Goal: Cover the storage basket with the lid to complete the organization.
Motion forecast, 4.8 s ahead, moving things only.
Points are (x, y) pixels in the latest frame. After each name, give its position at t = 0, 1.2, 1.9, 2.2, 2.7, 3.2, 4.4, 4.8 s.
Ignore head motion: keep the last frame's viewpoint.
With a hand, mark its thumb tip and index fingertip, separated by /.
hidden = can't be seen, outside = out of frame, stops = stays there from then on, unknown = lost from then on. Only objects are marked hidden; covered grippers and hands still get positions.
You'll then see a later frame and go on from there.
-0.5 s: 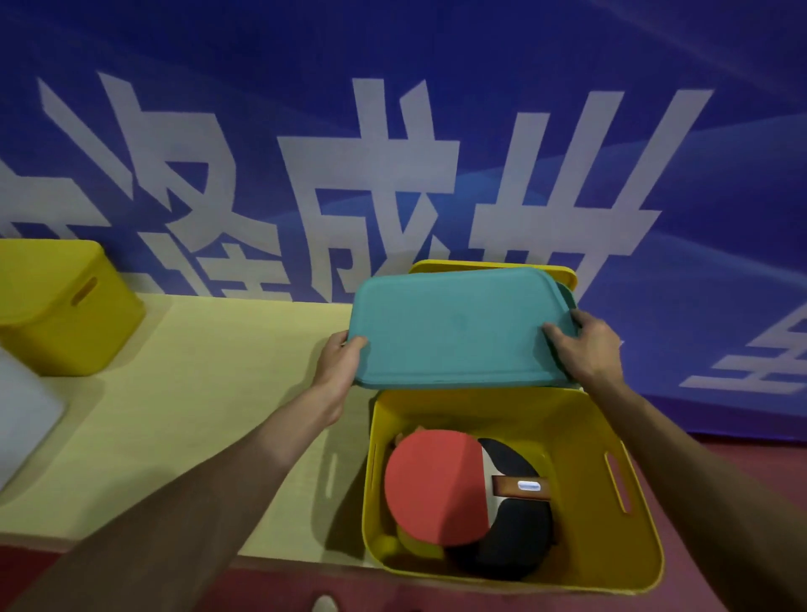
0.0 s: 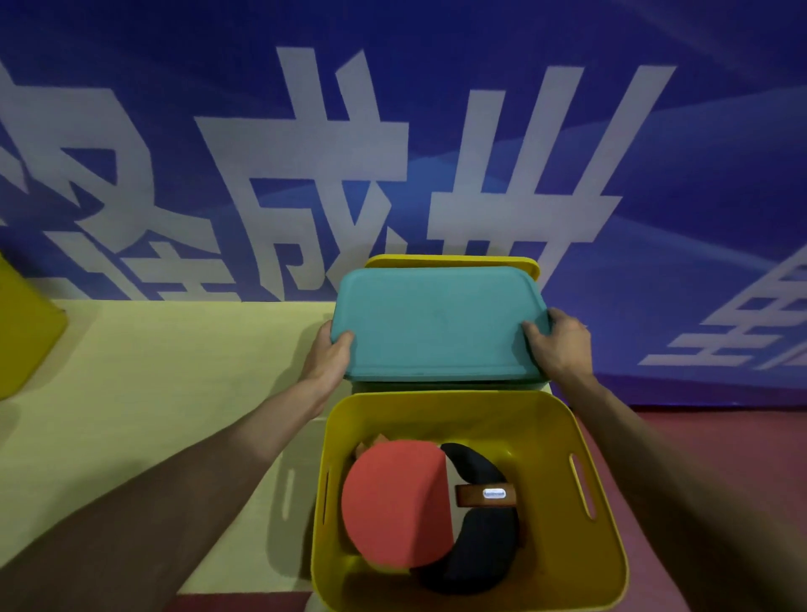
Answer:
yellow plastic lid: (453, 261) (453, 261) (453, 261) (453, 261) (443, 263) (450, 267) (261, 274) (266, 272)
left hand: (350, 328)/(348, 317) (361, 333)/(345, 306) (344, 302)/(338, 284) (323, 250)/(337, 241) (347, 244)/(361, 240) (354, 242)/(364, 241) (135, 286)/(137, 269) (115, 335)/(114, 311)
right hand: (525, 320)/(540, 320) (525, 324)/(549, 309) (510, 307)/(516, 288) (444, 282)/(445, 272) (418, 241)/(418, 227) (412, 240)/(411, 244) (258, 253)/(276, 227) (338, 272)/(387, 249)

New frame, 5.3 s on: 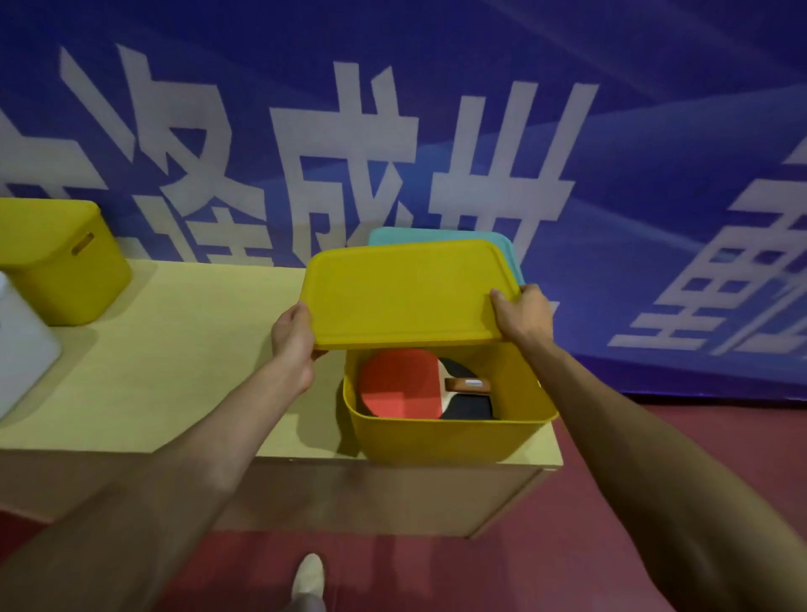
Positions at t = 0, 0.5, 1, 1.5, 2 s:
yellow plastic lid: (409, 295) (449, 356) (445, 354) stops
left hand: (303, 304)/(308, 302) (349, 363)/(356, 349) (352, 374)/(339, 352) (352, 366)/(341, 350) (345, 365)/(346, 358)
right hand: (495, 288)/(519, 292) (537, 362)/(561, 358) (535, 364)/(552, 357) (530, 364)/(546, 357) (529, 366)/(542, 354)

